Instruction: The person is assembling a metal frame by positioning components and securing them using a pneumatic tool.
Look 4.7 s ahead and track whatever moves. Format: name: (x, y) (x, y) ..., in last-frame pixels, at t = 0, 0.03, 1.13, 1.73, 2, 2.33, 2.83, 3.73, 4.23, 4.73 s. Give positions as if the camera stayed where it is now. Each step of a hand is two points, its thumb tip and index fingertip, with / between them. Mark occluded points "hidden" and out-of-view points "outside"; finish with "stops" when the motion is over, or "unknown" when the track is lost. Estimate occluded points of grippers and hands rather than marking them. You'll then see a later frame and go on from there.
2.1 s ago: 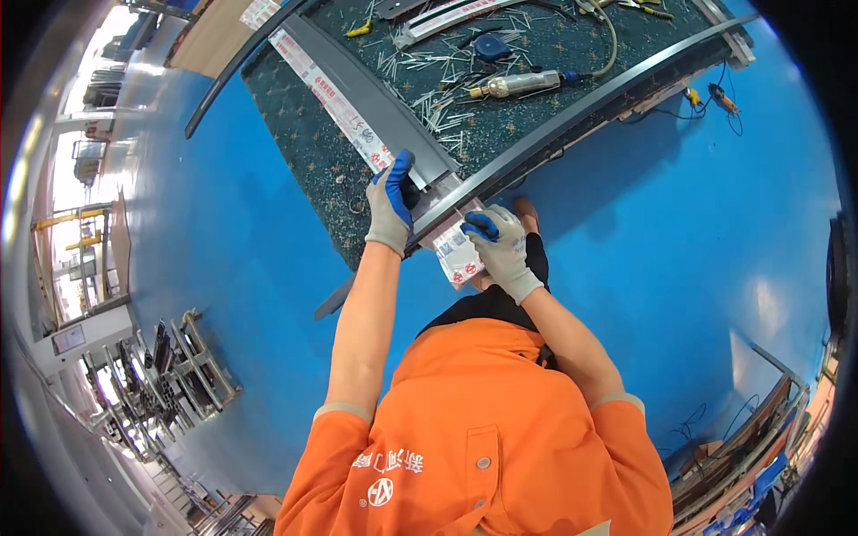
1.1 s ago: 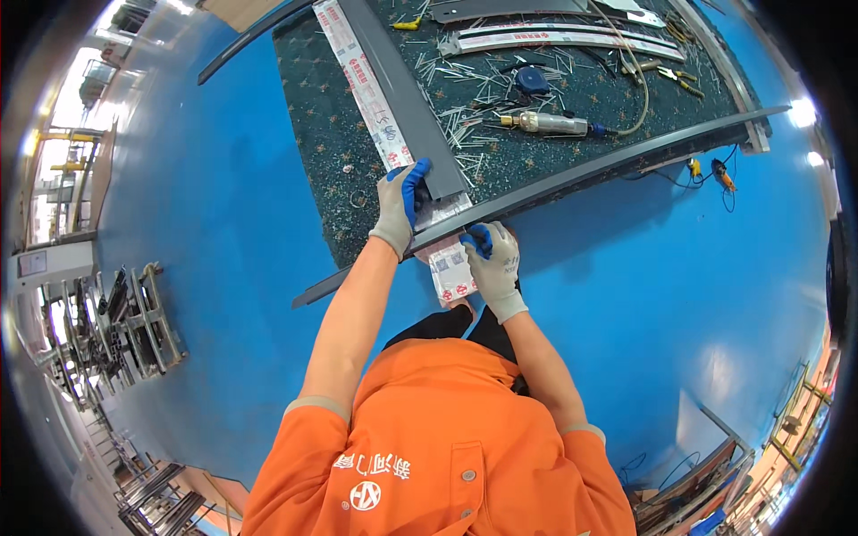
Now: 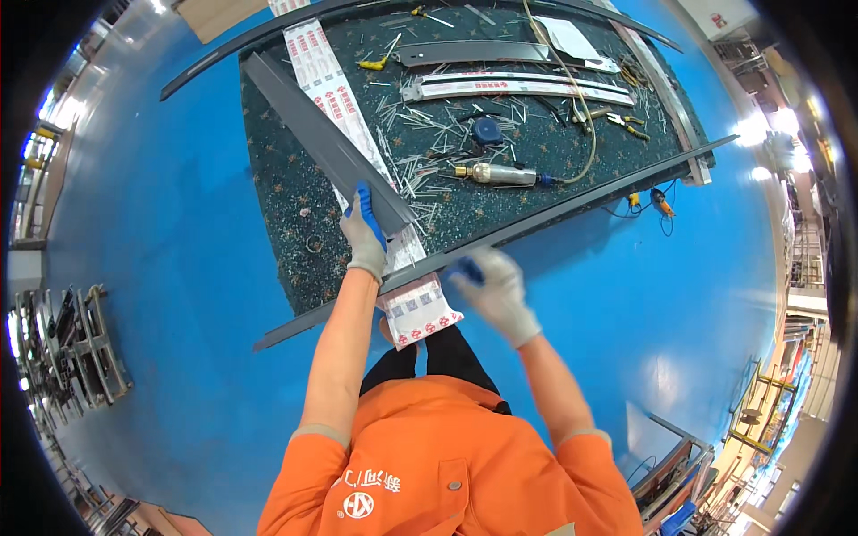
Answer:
wide gray metal profile: (330, 145) (330, 144) (365, 128) (367, 135) (368, 134) (370, 135) (366, 135) (360, 121) (365, 131) (368, 131)
silver pneumatic screwdriver: (504, 174) (504, 174) (471, 346) (427, 337) (427, 334) (427, 330) (427, 325) (422, 320) stops
left hand: (366, 183)/(374, 188) (364, 184)/(372, 190) (383, 174)/(383, 187) (375, 172)/(378, 175) (373, 172)/(375, 175) (375, 172)/(378, 177) (370, 173)/(375, 186) (365, 150)/(368, 180) stops
right hand: (459, 272)/(464, 252) (474, 259)/(479, 235) (476, 379)/(487, 357) (424, 367)/(443, 348) (422, 363)/(441, 345) (426, 363)/(447, 344) (427, 358)/(451, 338) (423, 353)/(444, 333) stops

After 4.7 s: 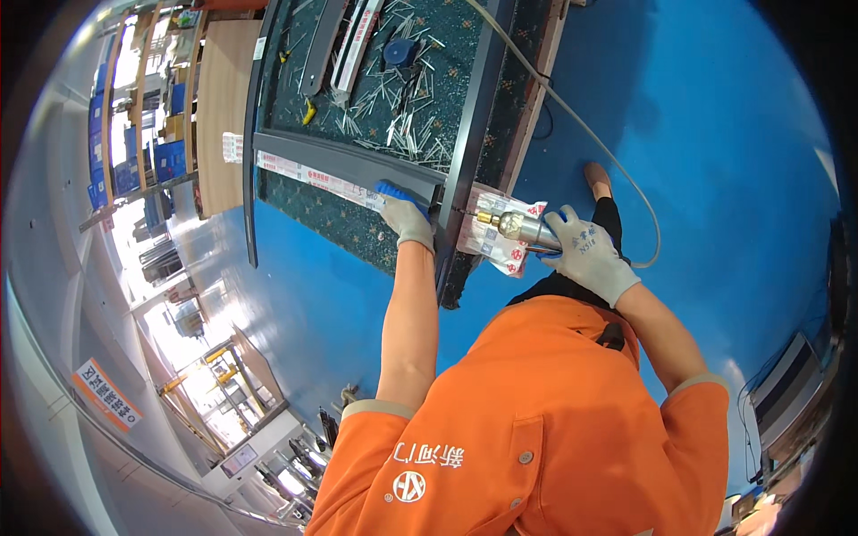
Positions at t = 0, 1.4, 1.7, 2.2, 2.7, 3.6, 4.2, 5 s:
wide gray metal profile: (346, 163) (344, 169) (345, 168) (344, 170) (345, 169) (372, 166) (387, 172) (404, 175)
silver pneumatic screwdriver: (526, 229) (527, 229) (526, 227) (526, 228) (526, 227) (532, 222) (541, 214) (546, 229)
left hand: (358, 175)/(388, 182) (366, 174)/(394, 180) (368, 170)/(395, 176) (373, 169)/(398, 175) (377, 167)/(401, 173) (375, 186)/(401, 188) (384, 181)/(411, 190) (385, 186)/(415, 194)
right hand: (551, 261)/(554, 223) (551, 257)/(554, 218) (551, 256)/(553, 217) (550, 256)/(552, 217) (550, 254)/(552, 216) (558, 252)/(555, 219) (568, 244)/(563, 208) (555, 262)/(569, 233)

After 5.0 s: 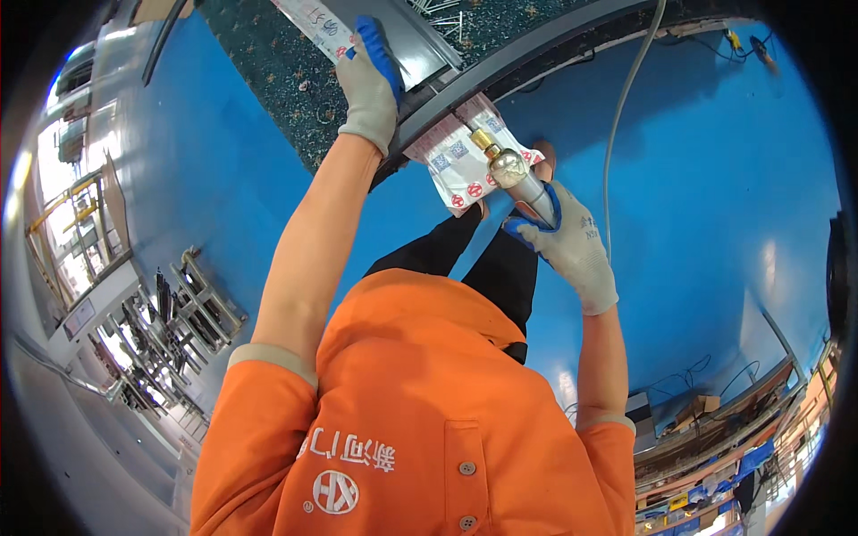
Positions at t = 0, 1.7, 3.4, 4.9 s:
wide gray metal profile: (391, 27) (397, 8) hidden outside
left hand: (361, 25)/(387, 55) (382, 21)/(400, 55) unknown
right hand: (514, 224)/(539, 202) (519, 205)/(543, 208) (516, 206)/(540, 212) (511, 205)/(542, 198)

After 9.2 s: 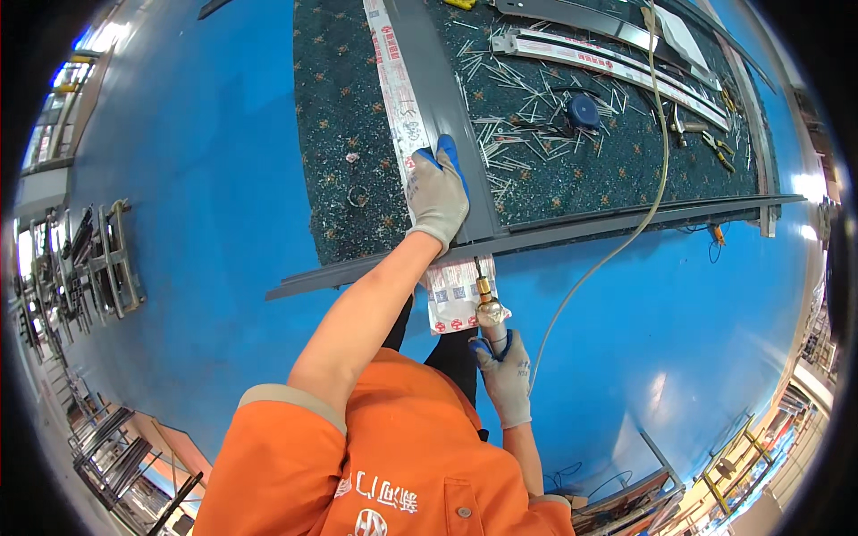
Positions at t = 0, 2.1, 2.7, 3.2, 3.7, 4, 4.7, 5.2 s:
long narrow gray metal rail: (556, 233) (556, 233) (556, 233) (556, 233) (556, 233) (556, 233) (562, 234) (574, 221)
left hand: (443, 147)/(437, 164) (464, 119)/(415, 114) (471, 120)/(418, 109) (472, 120)/(418, 109) (474, 120)/(419, 111) (475, 120)/(415, 110) (464, 117)/(424, 126) (446, 118)/(425, 111)

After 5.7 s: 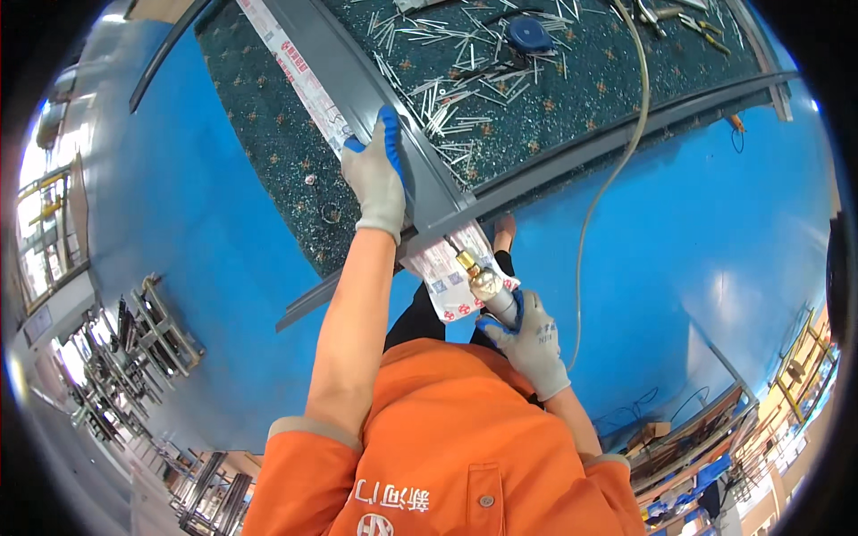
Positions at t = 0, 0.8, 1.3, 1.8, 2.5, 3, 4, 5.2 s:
long narrow gray metal rail: (536, 172) (523, 232) (523, 232) (523, 232) (523, 232) (523, 232) (541, 174) (541, 190)
silver pneumatic screwdriver: (493, 293) (476, 290) (478, 287) (480, 289) (482, 287) (489, 294) (548, 78) (555, 81)
left hand: (395, 117)/(387, 138) (400, 99)/(377, 128) (404, 99)/(379, 129) (402, 102)/(376, 126) (404, 103)/(384, 130) (408, 103)/(385, 128) (450, 238)/(414, 226) (459, 245)/(424, 231)
right hand: (482, 323)/(512, 302) (466, 310)/(487, 302) (466, 309)/(492, 302) (470, 307)/(496, 298) (473, 307)/(499, 295) (482, 319)/(507, 304) (570, 83)/(547, 47) (368, 112)/(378, 99)

